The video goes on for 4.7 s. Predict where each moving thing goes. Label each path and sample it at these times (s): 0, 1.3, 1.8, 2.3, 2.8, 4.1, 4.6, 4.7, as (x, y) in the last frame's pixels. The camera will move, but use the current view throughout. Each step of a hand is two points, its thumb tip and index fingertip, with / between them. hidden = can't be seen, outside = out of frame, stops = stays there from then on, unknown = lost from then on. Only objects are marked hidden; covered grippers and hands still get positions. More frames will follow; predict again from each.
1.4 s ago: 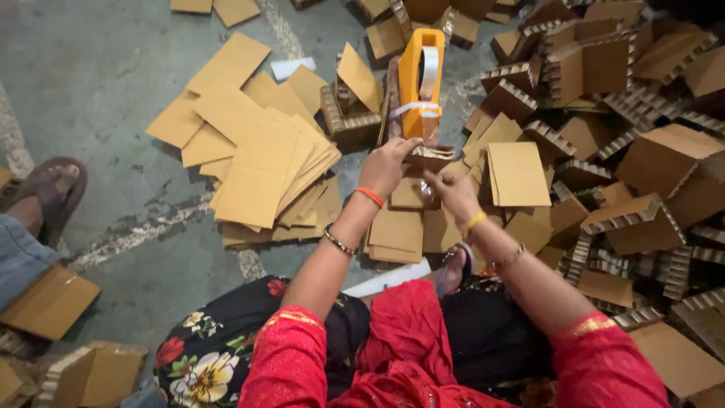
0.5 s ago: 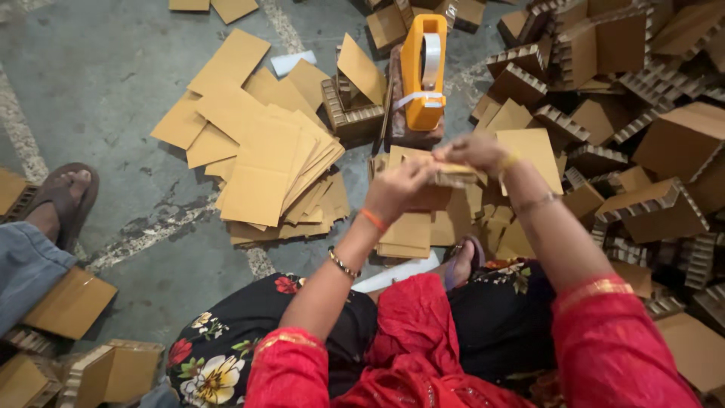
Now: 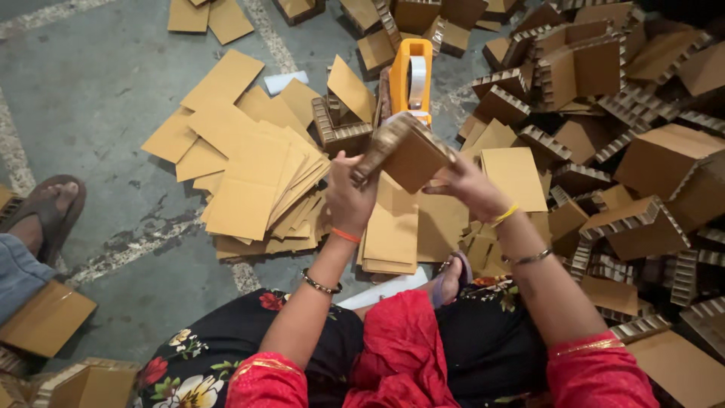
honeycomb cardboard corner piece: (403, 153) (421, 181) (420, 180) (439, 206) (416, 170) (421, 165) stops
left hand: (378, 167)/(359, 160) (403, 182)/(412, 158) (403, 184)/(413, 158) (419, 214)/(439, 202) (402, 178)/(408, 147) (406, 172)/(411, 151) stops
right hand: (440, 166)/(430, 151) (425, 180)/(428, 192) (420, 140)/(421, 146) (443, 174)/(438, 168) (420, 179)/(421, 154) (423, 155)/(425, 133) (420, 149)/(426, 147) (421, 152)/(423, 150)

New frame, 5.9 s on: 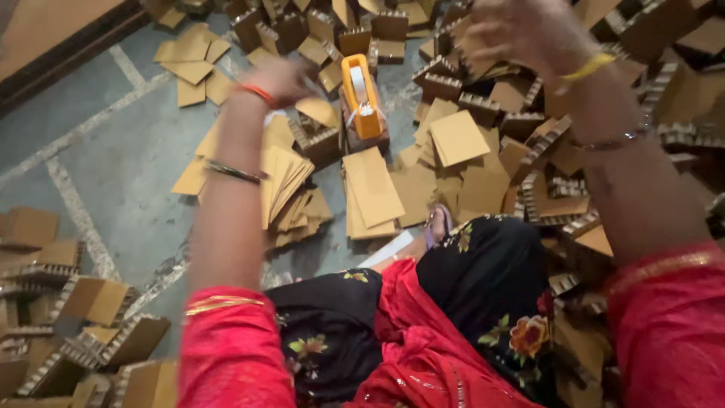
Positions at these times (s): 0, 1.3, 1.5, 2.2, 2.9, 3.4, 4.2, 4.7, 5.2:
honeycomb cardboard corner piece: hidden (419, 94) (370, 185) (363, 202) (369, 186) (369, 186) (375, 193) (373, 180) (371, 179)
flat tan cardboard sheet: (459, 137) (459, 137) (459, 137) (459, 137) (433, 139) (448, 142) (436, 173) (436, 173) hidden
long tan cardboard sheet: (373, 185) (373, 185) (373, 185) (345, 158) hidden hidden hidden hidden hidden
left hand: (315, 96)/(313, 75) (322, 207)/(319, 207) (334, 177)/(333, 170) (359, 182)/(355, 161) (350, 182)/(359, 166) (351, 182)/(358, 164) (348, 183)/(359, 167) (363, 192)/(363, 163) (349, 172)/(361, 158)
right hand: outside/(479, 2) (447, 88)/(447, 82) (387, 163)/(378, 157) (378, 197)/(376, 183) (435, 166)/(453, 135) (458, 148)/(473, 135) (375, 199)/(394, 165) (371, 184)/(378, 163) (384, 117)/(388, 117)

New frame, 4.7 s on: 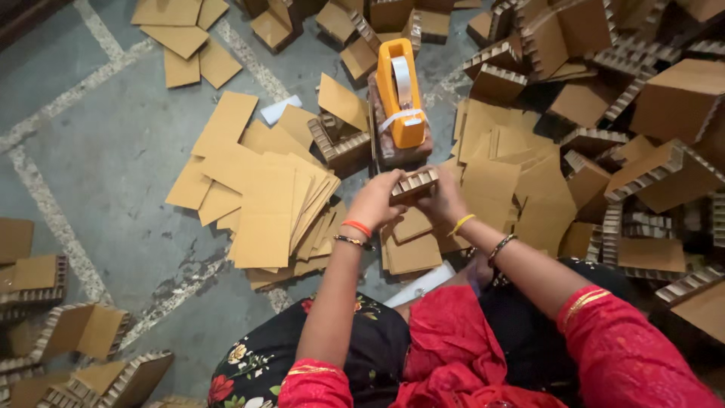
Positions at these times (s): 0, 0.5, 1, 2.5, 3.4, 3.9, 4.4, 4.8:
honeycomb cardboard corner piece: (413, 195) (413, 197) (416, 186) (411, 197) (410, 193) (417, 189) (424, 183) (425, 185)
left hand: (402, 211)/(403, 177) (386, 189)/(401, 172) (391, 176)/(401, 160) (401, 194)/(415, 182) (407, 185)/(407, 166) (415, 178)/(413, 160) (404, 175)/(412, 157) (400, 180)/(411, 169)
right hand: (410, 198)/(418, 174) (425, 117)/(427, 113) (426, 169)/(432, 185) (415, 204)/(414, 168) (414, 113)/(415, 114) (422, 166)/(428, 180) (417, 175)/(432, 152) (421, 156)/(421, 155)

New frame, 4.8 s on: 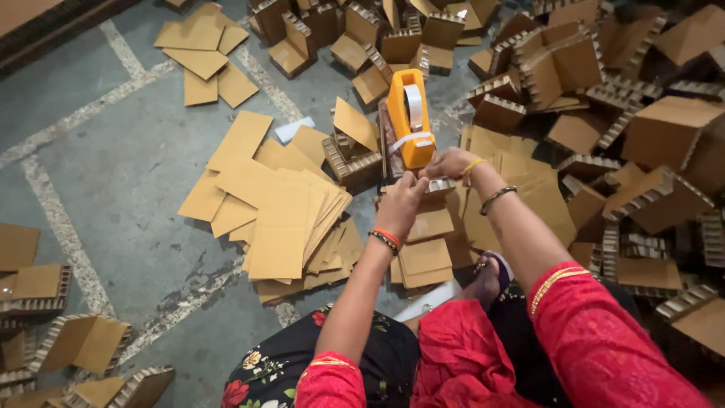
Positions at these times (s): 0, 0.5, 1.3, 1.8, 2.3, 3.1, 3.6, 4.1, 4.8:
honeycomb cardboard corner piece: (434, 202) (443, 214) (429, 193) (434, 190) (436, 190) (468, 214) (536, 67) hidden hidden
long tan cardboard sheet: hidden hidden (423, 218) (423, 218) (423, 218) (423, 218) (423, 218) (423, 218) (409, 197)
left hand: (413, 195)/(424, 185) (427, 214)/(447, 198) (416, 199)/(418, 179) (420, 193)/(416, 175) (421, 196)/(419, 176) (457, 230)/(459, 222) (403, 206)/(388, 184) (409, 208)/(388, 176) (400, 181)/(393, 168)
right hand: (428, 174)/(428, 174) (448, 173)/(444, 171) (416, 133)/(421, 134) (429, 191)/(432, 198) (427, 149)/(428, 160) (470, 189)/(452, 185) (537, 34)/(538, 1) (568, 86)/(586, 68) (445, 232)/(438, 219)

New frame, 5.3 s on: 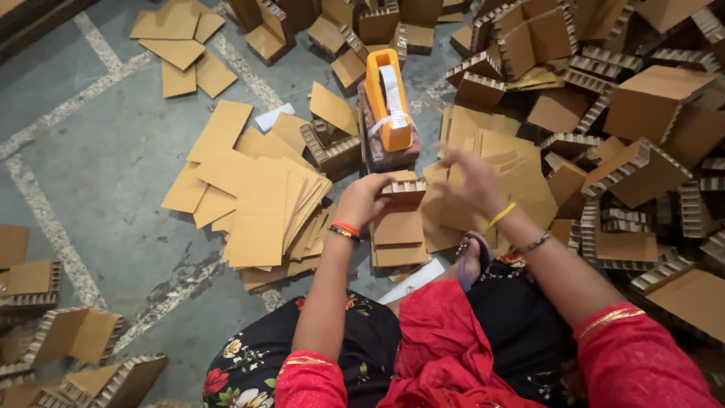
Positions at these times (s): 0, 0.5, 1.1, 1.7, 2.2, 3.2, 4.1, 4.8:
orange tape dispenser: (389, 99) (389, 99) (389, 99) (389, 99) (389, 99) (389, 99) (379, 102) (382, 115)
flat tan cardboard sheet: (464, 193) (462, 197) (492, 192) stops
right hand: (438, 184)/(438, 155) (480, 171)/(478, 160) (487, 172)/(488, 156) (409, 215)/(394, 191) (398, 210)/(392, 194) (407, 157)/(411, 131) (371, 151)/(389, 126) (413, 192)/(405, 174)

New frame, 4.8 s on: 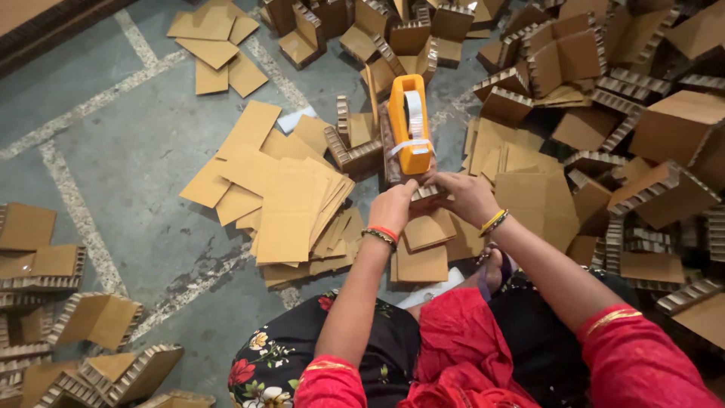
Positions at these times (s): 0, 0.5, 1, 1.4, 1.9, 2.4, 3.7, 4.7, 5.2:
honeycomb cardboard corner piece: (427, 207) (428, 203) (431, 201) (432, 199) (438, 217) (424, 185) (426, 207) (437, 213) (435, 205)
left hand: (418, 201)/(414, 193) (409, 189)/(420, 179) (409, 187)/(415, 179) (413, 186)/(416, 180) (424, 206)/(428, 194) (402, 193)/(396, 179) (407, 194)/(419, 178) (418, 207)/(434, 191) (422, 204)/(439, 181)
right hand: (437, 203)/(430, 184) (425, 146)/(430, 155) (432, 203)/(451, 198) (427, 164)/(437, 177) (436, 192)/(438, 194) (457, 185)/(446, 176) (438, 193)/(445, 204) (448, 193)/(435, 189) (438, 211)/(437, 187)

